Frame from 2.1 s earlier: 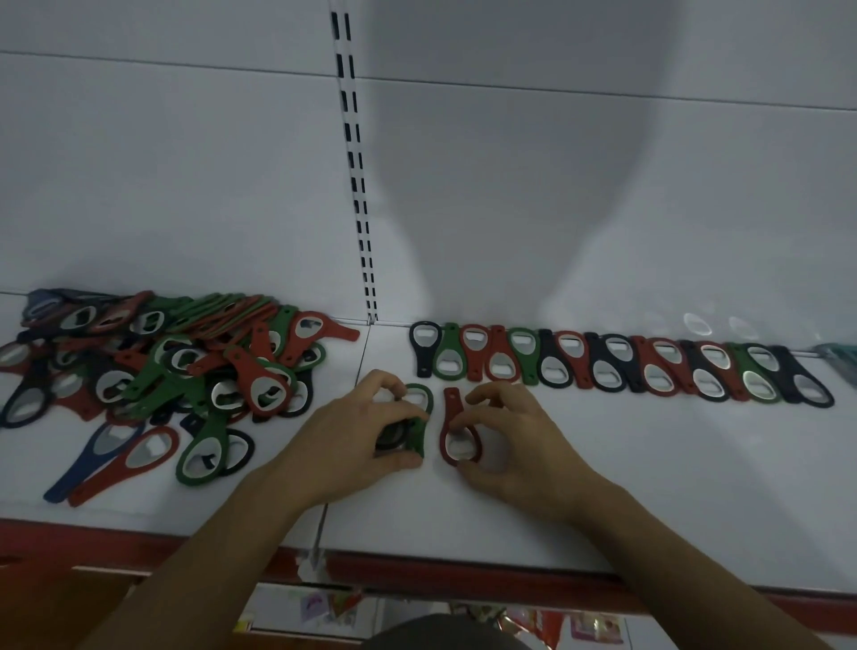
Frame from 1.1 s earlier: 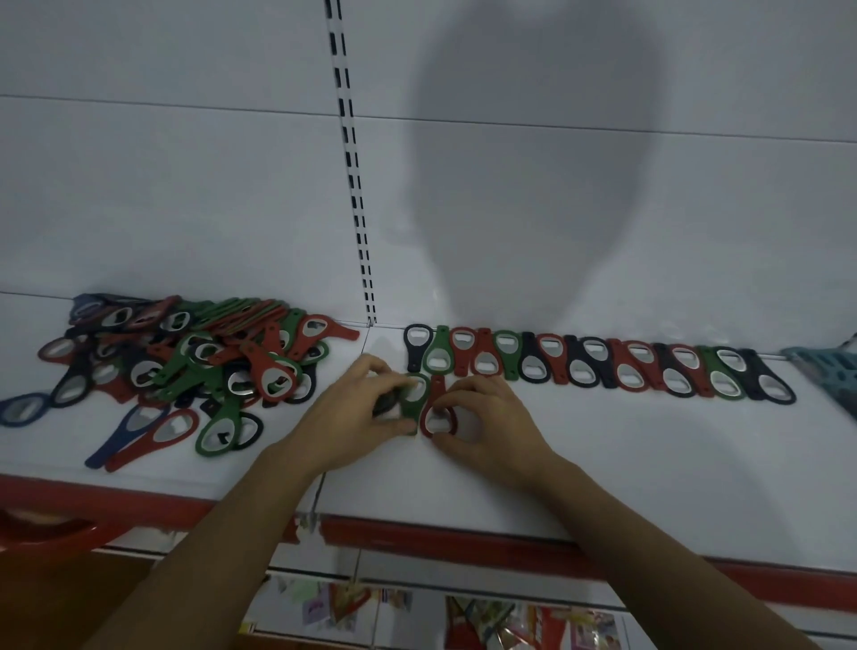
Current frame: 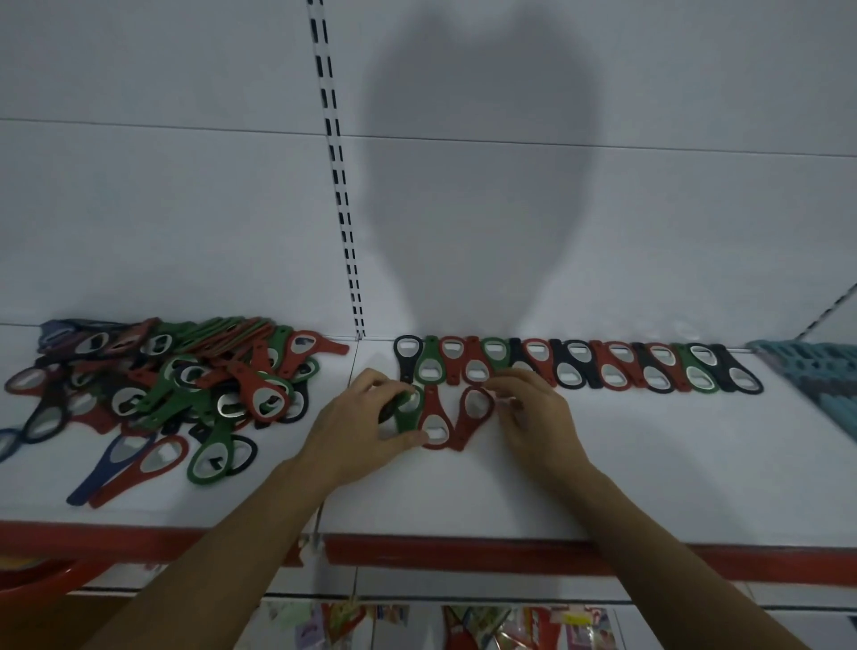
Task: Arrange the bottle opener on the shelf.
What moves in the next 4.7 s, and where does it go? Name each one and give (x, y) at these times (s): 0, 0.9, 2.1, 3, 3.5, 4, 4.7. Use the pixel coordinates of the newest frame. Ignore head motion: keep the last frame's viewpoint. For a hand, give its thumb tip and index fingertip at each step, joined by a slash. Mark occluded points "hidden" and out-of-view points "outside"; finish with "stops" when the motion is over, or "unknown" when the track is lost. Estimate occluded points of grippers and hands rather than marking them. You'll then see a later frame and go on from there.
red bottle opener: (471, 414) (453, 413) (465, 405) stops
black bottle opener: hidden hidden hidden (514, 387) (529, 420) (515, 415) (512, 413)
small stack of bottle openers: (392, 406) (388, 398) (442, 430) hidden hidden hidden hidden
left hand: (429, 433)/(410, 391) (410, 404)/(413, 377) (471, 435)/(468, 396) (471, 394)/(469, 347) (492, 440)/(492, 409) (489, 443)/(490, 410) (414, 403)/(410, 398)
right hand: (502, 405)/(487, 387) (471, 401)/(464, 380) (486, 449)/(483, 412) (531, 369)/(524, 373) (551, 432)/(524, 405) (518, 433)/(506, 406) (519, 411)/(510, 388)

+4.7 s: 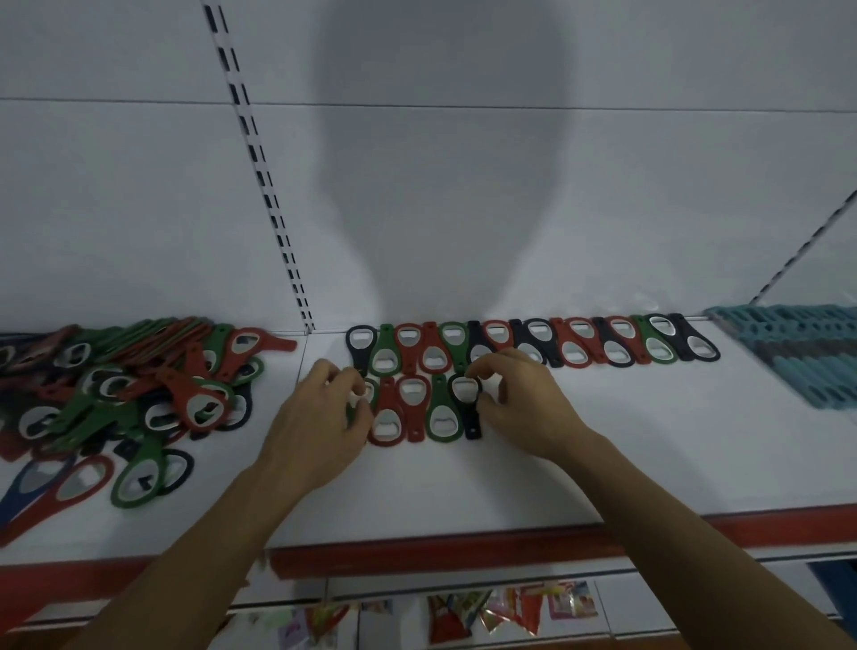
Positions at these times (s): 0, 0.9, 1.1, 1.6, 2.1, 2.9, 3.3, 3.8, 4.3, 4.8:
left hand: (365, 399)/(362, 393) (102, 407)/(96, 376) (8, 416)/outside outside/(11, 335) outside outside outside outside outside outside
right hand: (477, 397)/(467, 374) (222, 391)/(208, 354) (179, 393)/(132, 342) outside/(2, 333) outside/(18, 330) outside outside outside outside outside

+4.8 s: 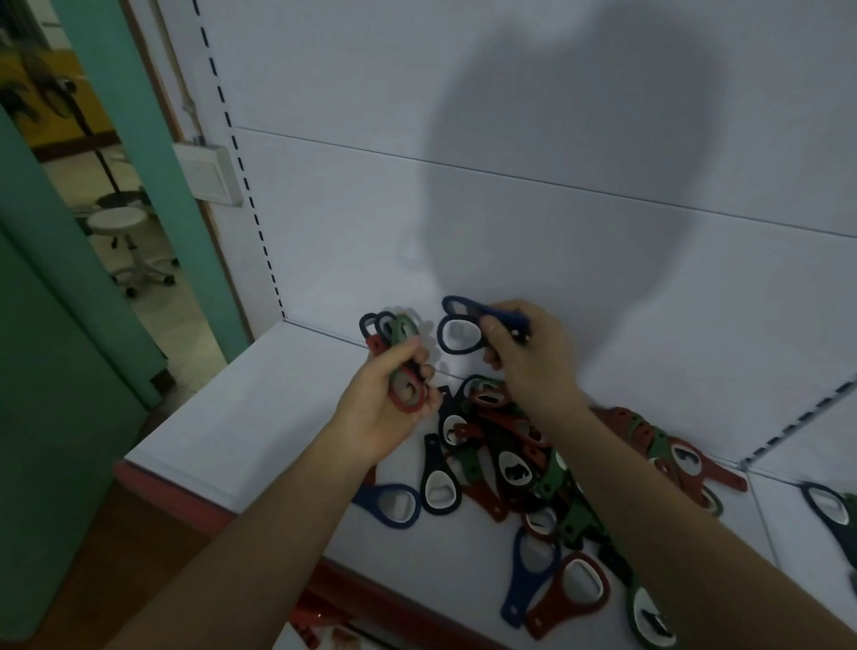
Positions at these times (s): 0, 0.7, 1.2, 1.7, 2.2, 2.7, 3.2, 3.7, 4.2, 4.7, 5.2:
blue bottle opener: (482, 312) (385, 387) (398, 409) (440, 393) (585, 444) outside outside outside outside hidden hidden
bunch of colored bottle openers: (398, 355) (374, 362) (383, 393) (424, 380) (578, 400) outside outside outside outside outside outside
left hand: (429, 339)/(425, 341) (399, 349)/(402, 328) (414, 371)/(407, 357) (445, 358)/(452, 360) (613, 377)/(632, 385) outside outside outside outside outside outside
right hand: (489, 320)/(482, 323) (435, 449)/(452, 387) (466, 407)/(470, 385) (498, 328)/(500, 300) (610, 362)/(611, 363) outside outside outside outside outside outside

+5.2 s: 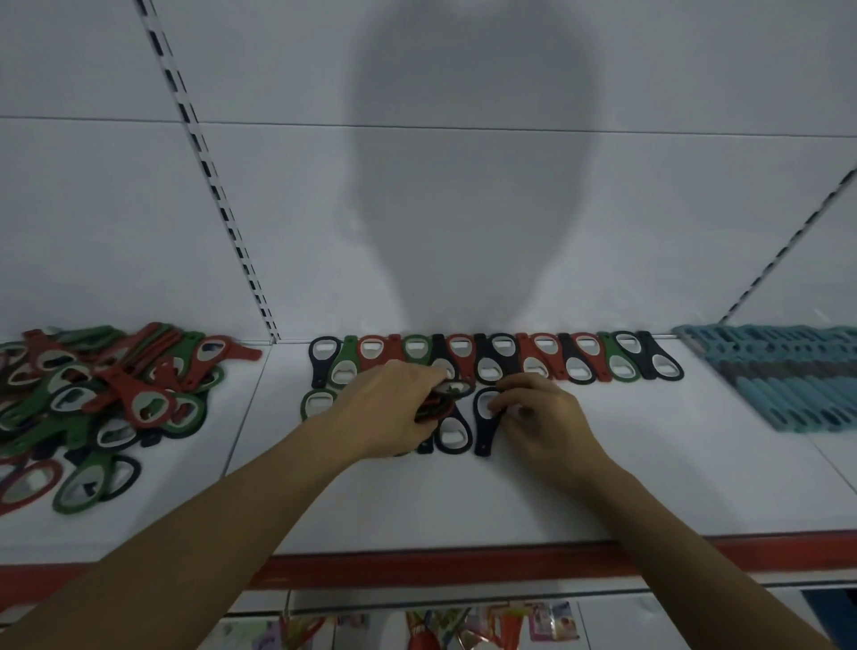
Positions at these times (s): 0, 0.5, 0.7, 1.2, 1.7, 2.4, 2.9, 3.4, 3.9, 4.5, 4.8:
black bottle opener: hidden hidden hidden (476, 373) (526, 392) (516, 423) (508, 422) (514, 430) stops
red bottle opener: hidden hidden hidden hidden hidden hidden hidden (526, 367) (569, 409) (532, 419) (525, 416)
bunch of colored bottle openers: (441, 399) (446, 409) (446, 407) (463, 387) (460, 389) (472, 408) (474, 405) (501, 383) (482, 377) (495, 401) (492, 403)
left hand: (440, 411)/(442, 392) (453, 426)/(440, 405) (452, 427)/(443, 404) (475, 412)/(479, 387) (466, 400)/(467, 389) (482, 422)/(476, 393) (483, 420)/(480, 390) (522, 409)/(517, 399) (487, 391)/(493, 391) (512, 420)/(500, 394) (509, 421)/(498, 399)
right hand: (508, 417)/(490, 409) (488, 425)/(482, 406) (486, 421)/(479, 401) (490, 364)/(487, 359) (540, 370)/(532, 367) (538, 456)/(516, 428) (519, 451)/(503, 425) (543, 365)/(539, 362) (585, 376)/(565, 378) (549, 427)/(534, 407) (544, 418)/(531, 397)

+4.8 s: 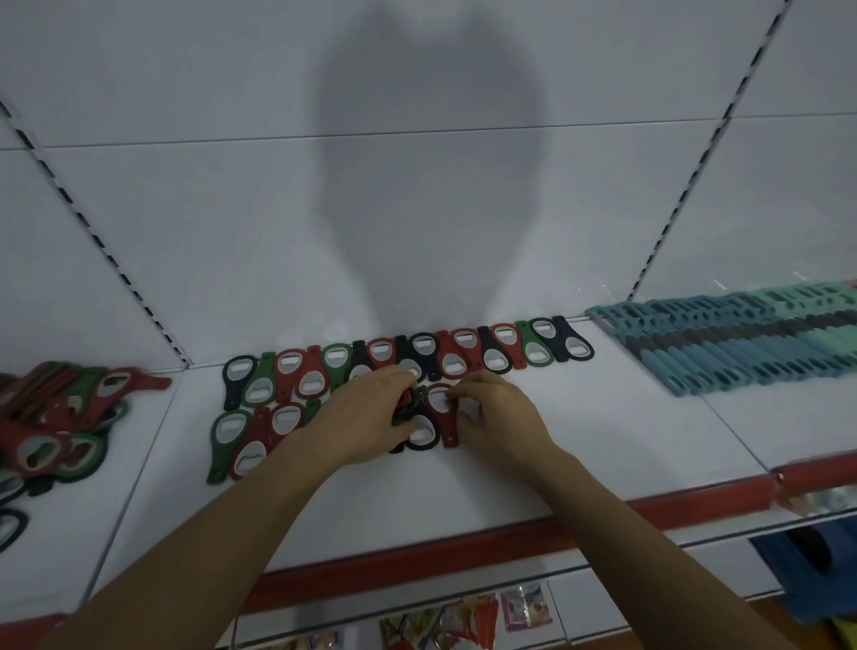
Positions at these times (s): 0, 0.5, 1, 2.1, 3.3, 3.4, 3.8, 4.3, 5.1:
green bottle opener: hidden (418, 355) (471, 363) (474, 408) (479, 416) stops
green bottle opener: hidden hidden hidden hidden (493, 339) (509, 350) (510, 387) (514, 377) (527, 374)
blue bottle opener: hidden hidden (435, 403) hidden (443, 422) hidden hidden hidden hidden
bunch of colored bottle openers: (406, 403) (415, 392) (423, 393) (442, 405) (432, 385) (423, 368) (463, 393) (459, 402) (453, 383)
left hand: (424, 420)/(410, 399) (434, 337)/(433, 337) (422, 345)/(428, 352) (456, 411)/(447, 382) (470, 342)/(460, 345) (468, 353)/(457, 349) (482, 406)/(469, 381) (474, 410)/(465, 384) (464, 381)/(465, 346)
right hand: (460, 412)/(447, 392) (440, 368)/(441, 353) (485, 369)/(489, 362) (475, 431)/(468, 407) (481, 356)/(477, 332) (497, 361)/(498, 340) (515, 393)/(507, 374) (508, 412)/(493, 391) (486, 373)/(472, 346)

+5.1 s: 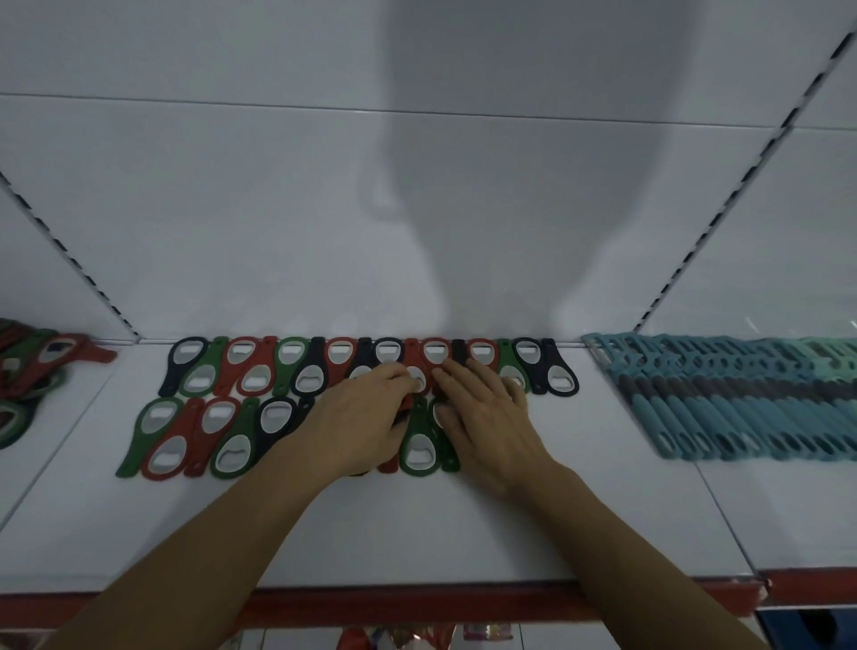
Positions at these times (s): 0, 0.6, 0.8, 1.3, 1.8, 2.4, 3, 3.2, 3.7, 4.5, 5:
green bottle opener: (445, 436) (492, 466) (492, 466) (492, 466) (492, 466) (492, 466) (492, 466) hidden hidden hidden hidden
blue bottle opener: hidden (486, 382) (492, 371) (508, 434) (484, 448) stops
black bottle opener: hidden hidden hidden hidden hidden (447, 376) (516, 427) (508, 435) (501, 429) (509, 433) (509, 433)
green bottle opener: hidden hidden hidden hidden hidden hidden hidden hidden hidden (529, 372) (545, 447)
bunch of colored bottle openers: (404, 405) (428, 389) (453, 403) (418, 381) (429, 436) (430, 387) (454, 410) (463, 432) (460, 437) (469, 389) (485, 417)
left hand: (416, 405)/(427, 365) (418, 342)/(441, 330) (438, 346)/(472, 353) (440, 385)/(447, 373) (455, 455)/(460, 416) (454, 368)/(465, 339) (480, 415)/(479, 393) (486, 444)/(485, 405) (480, 449)/(484, 404) (461, 349)/(487, 342) (504, 431)/(507, 400)
right hand: (442, 400)/(435, 365) (493, 392)/(489, 371) (497, 380)/(494, 373) (513, 430)/(509, 428) (487, 467)/(479, 431) (485, 407)/(492, 385) (522, 408)/(520, 390) (538, 428)/(528, 400) (515, 457)/(500, 422) (532, 391)/(537, 385) (575, 426)/(552, 406)

